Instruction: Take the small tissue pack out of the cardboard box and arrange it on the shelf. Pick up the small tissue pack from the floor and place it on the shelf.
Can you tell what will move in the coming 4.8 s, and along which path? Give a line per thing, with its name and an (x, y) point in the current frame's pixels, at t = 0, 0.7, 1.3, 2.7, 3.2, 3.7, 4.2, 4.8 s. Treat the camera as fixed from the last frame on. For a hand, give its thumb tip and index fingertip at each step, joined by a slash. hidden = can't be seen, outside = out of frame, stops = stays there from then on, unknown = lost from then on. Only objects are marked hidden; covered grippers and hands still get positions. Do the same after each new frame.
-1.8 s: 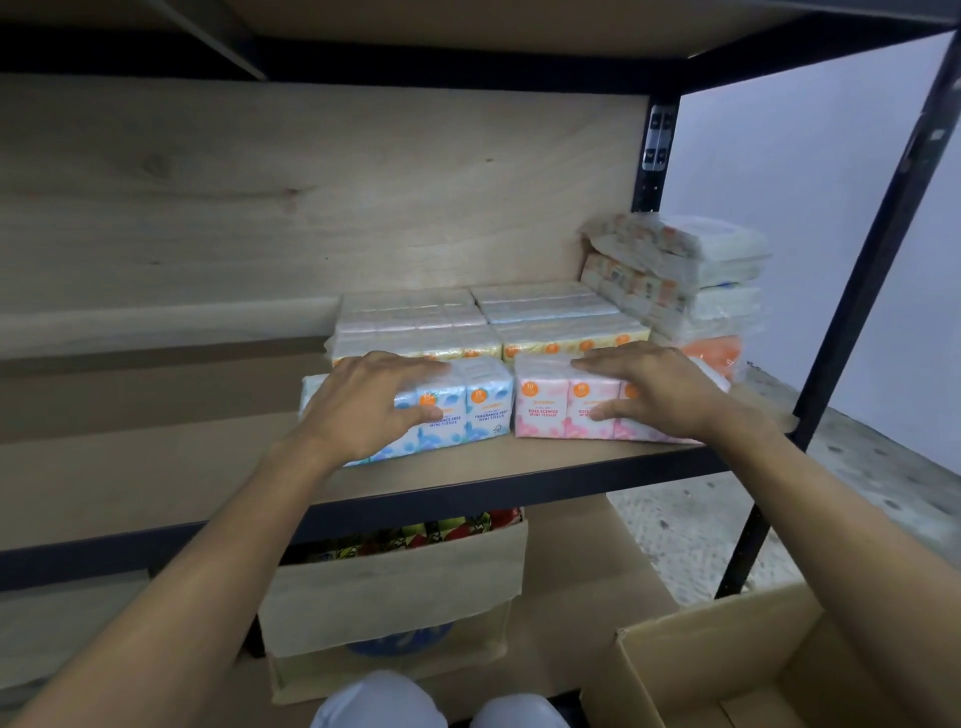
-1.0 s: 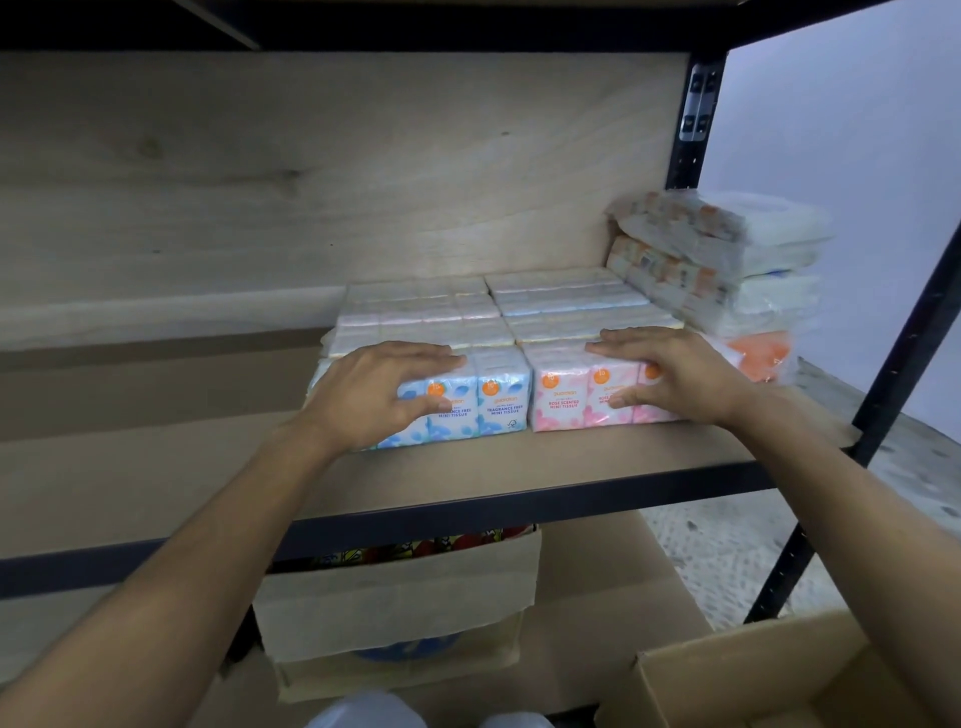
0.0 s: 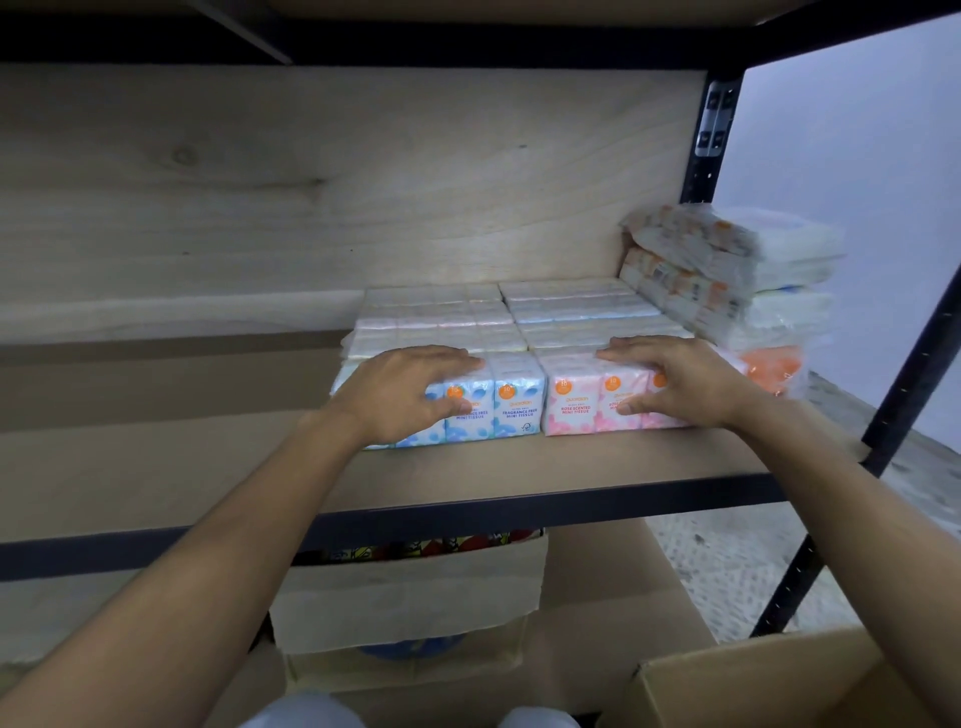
small blue tissue pack: hidden hidden outside outside outside outside outside (303, 727)
small blue tissue pack: hidden hidden outside outside outside outside outside (366, 722)
left hand: (468, 396)/(479, 353) (421, 492)/(432, 432) outside/(374, 711) outside outside outside outside outside/(320, 705)
right hand: (619, 409)/(598, 349) (518, 493)/(504, 433) outside/(396, 711) outside unknown

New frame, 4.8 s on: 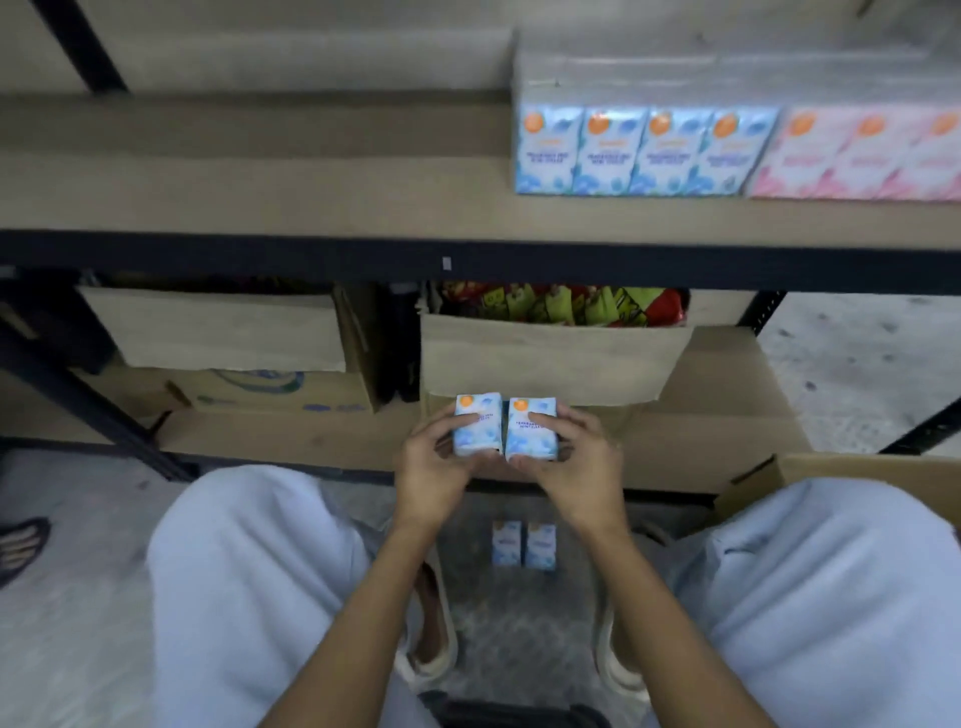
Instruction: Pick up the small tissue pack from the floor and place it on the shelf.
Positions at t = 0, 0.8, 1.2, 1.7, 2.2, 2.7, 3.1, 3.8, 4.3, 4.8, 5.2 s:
small blue tissue pack: (478, 423) (352, 179) (370, 185) (376, 176) (381, 156) (385, 145) (386, 145) (389, 148) (383, 142) (382, 150) (382, 150)
small blue tissue pack: (532, 428) (439, 176) (432, 181) (438, 172) (438, 159) (436, 145) stops
left hand: (495, 455)/(479, 419) (385, 219)/(356, 172) (396, 215)/(376, 175) (388, 213)/(384, 170) (391, 190)/(388, 148) (393, 172)/(386, 135) (390, 169)/(386, 132) (393, 169)/(387, 130) (384, 163)/(376, 132) (410, 257)/(411, 214) (484, 427)/(484, 388)
right hand: (510, 461)/(530, 415) (418, 214)/(440, 162) (411, 211)/(429, 161) (418, 201)/(433, 157) (425, 180)/(431, 140) (427, 162)/(432, 125) (426, 159)/(430, 126) (426, 162)/(430, 120) (423, 169)/(433, 136) (439, 277)/(445, 229) (508, 420)/(504, 383)

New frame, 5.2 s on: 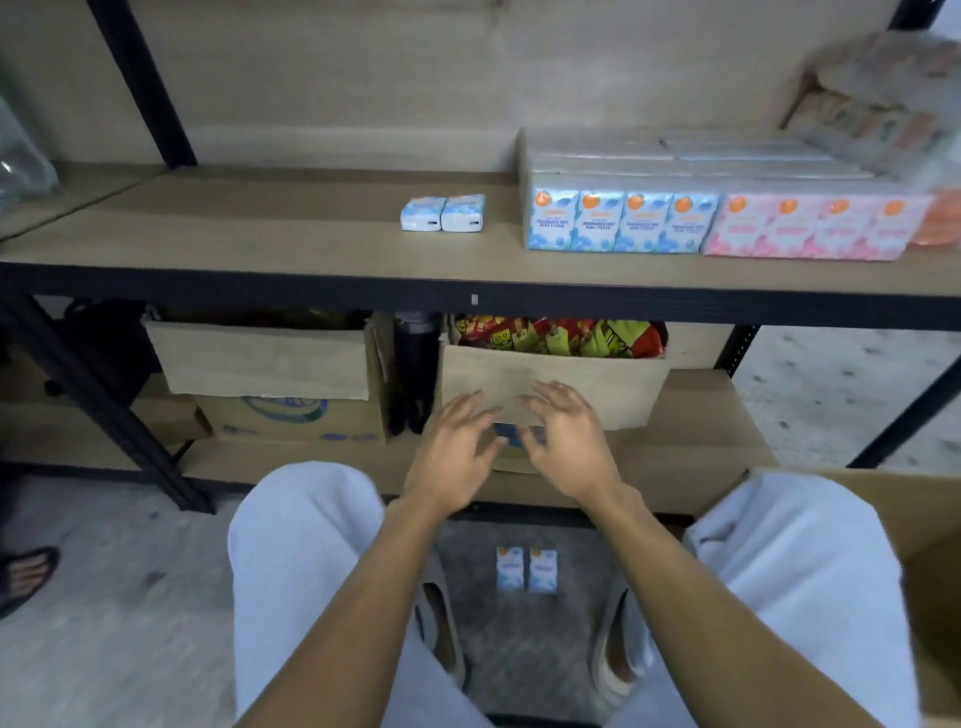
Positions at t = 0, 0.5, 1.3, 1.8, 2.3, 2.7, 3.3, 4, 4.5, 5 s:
small blue tissue pack: (510, 567) (510, 567) (506, 583) (507, 592) (506, 596) (508, 590) (502, 546) (450, 378) (413, 256) (418, 250)
small blue tissue pack: (542, 570) (542, 570) (542, 579) (541, 585) (540, 593) (541, 582) (544, 542) (499, 384) (464, 255) (465, 247)
left hand: (503, 435)/(501, 405) (514, 521)/(509, 500) (514, 571)/(509, 554) (514, 586)/(511, 564) (510, 588)/(506, 566) (513, 581)/(511, 566) (511, 553)/(508, 531) (462, 404)/(449, 373) (421, 265)/(408, 240) (424, 246)/(413, 229)
right hand: (523, 429)/(518, 400) (542, 525)/(539, 526) (537, 568)/(536, 573) (536, 573)/(538, 553) (527, 583)/(538, 565) (536, 570)/(537, 565) (540, 551)/(544, 529) (490, 414)/(500, 378) (447, 271)/(458, 237) (449, 243)/(460, 226)

